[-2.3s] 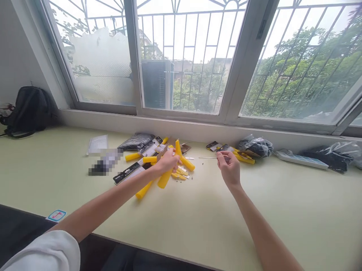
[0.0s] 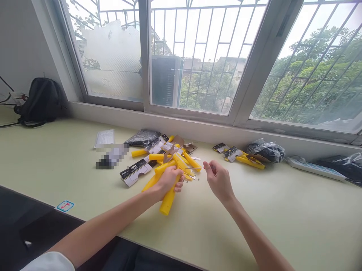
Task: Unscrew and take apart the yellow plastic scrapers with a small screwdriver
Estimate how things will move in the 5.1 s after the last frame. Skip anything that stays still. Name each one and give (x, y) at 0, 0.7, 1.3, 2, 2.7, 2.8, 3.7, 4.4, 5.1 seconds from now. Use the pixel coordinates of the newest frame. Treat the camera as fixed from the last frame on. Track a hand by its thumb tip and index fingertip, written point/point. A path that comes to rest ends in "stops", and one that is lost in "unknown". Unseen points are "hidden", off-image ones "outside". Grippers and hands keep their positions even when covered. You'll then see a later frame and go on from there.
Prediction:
right hand: (204, 162)/(209, 173) (203, 163)/(209, 175) (198, 168)/(201, 175) (202, 164)/(201, 172) (202, 165)/(199, 166) (203, 165)/(201, 170) (202, 166)/(201, 168) (203, 165)/(202, 163) (199, 167)/(201, 166)

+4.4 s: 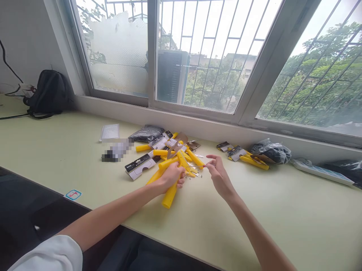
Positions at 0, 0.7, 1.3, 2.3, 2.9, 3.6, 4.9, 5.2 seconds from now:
small screwdriver: (205, 166) (206, 166) (205, 168) (230, 161) (281, 185) (282, 193) (279, 192) (277, 189)
yellow plastic scraper: (174, 183) (174, 183) (174, 184) (180, 151) stops
yellow plastic scraper: (249, 160) (249, 160) (249, 160) (249, 160) (249, 160) hidden (181, 111) (181, 106)
cardboard packaging sleeve: (236, 153) (236, 153) (236, 153) (236, 153) (236, 153) hidden (170, 125) (173, 125)
left hand: (187, 172)/(184, 168) (188, 172)/(184, 169) (188, 173)/(186, 169) (191, 154)/(189, 150) (234, 153)/(230, 149) unknown
right hand: (207, 162)/(206, 160) (203, 164)/(205, 163) (205, 167)/(205, 161) (234, 158)/(230, 160) (285, 186)/(280, 184) (286, 196)/(280, 193) (281, 196)/(276, 193) (277, 189)/(271, 190)

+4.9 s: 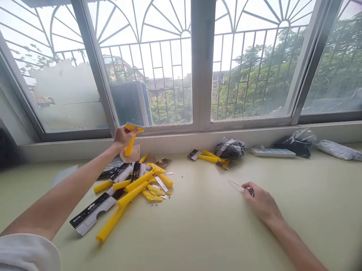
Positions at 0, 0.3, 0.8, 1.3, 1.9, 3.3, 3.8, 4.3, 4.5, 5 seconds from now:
small screwdriver: (244, 188) (239, 186) (227, 186) (207, 191) (185, 189) (173, 149) (181, 163) (173, 167) (171, 166) (179, 191)
yellow plastic scraper: (131, 139) (128, 135) (131, 156) (146, 232) (146, 239) hidden (164, 211) (163, 216) (162, 218) (147, 221)
cardboard packaging sleeve: (131, 154) (132, 153) (195, 186) (195, 187) (160, 162) stops
left hand: (136, 127)/(134, 126) (131, 121)/(130, 120) (134, 133)/(134, 133) (168, 203)/(164, 209) (169, 212)/(173, 207) unknown
right hand: (246, 191)/(243, 190) (239, 187)/(237, 189) (231, 185)/(229, 192) (198, 194)/(205, 192) (183, 187)/(185, 189) (168, 151)/(171, 153) (176, 162)/(180, 162) (173, 166)/(173, 171) (169, 164)/(170, 170) (177, 188)/(183, 194)

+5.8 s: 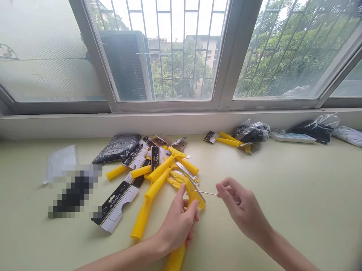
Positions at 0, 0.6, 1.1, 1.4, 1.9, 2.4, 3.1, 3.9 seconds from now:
small screwdriver: (218, 195) (211, 203) (208, 203) (203, 199) (208, 204) (210, 203) (209, 200) (213, 203)
yellow plastic scraper: (186, 223) (184, 230) (176, 230) (176, 225) (177, 230) (177, 231) (176, 225) (177, 228)
left hand: (200, 199)/(188, 184) (201, 203)/(193, 186) (193, 201)/(184, 181) (192, 202)/(188, 182) (197, 205)/(190, 183) (197, 207)/(191, 184) (194, 203)/(187, 182) (197, 206)/(192, 188)
right hand: (217, 187)/(224, 200) (211, 206)/(224, 218) (208, 193)/(216, 212) (207, 202)/(219, 218) (207, 204)/(215, 225) (211, 201)/(214, 219) (209, 202)/(209, 213) (215, 201)/(223, 219)

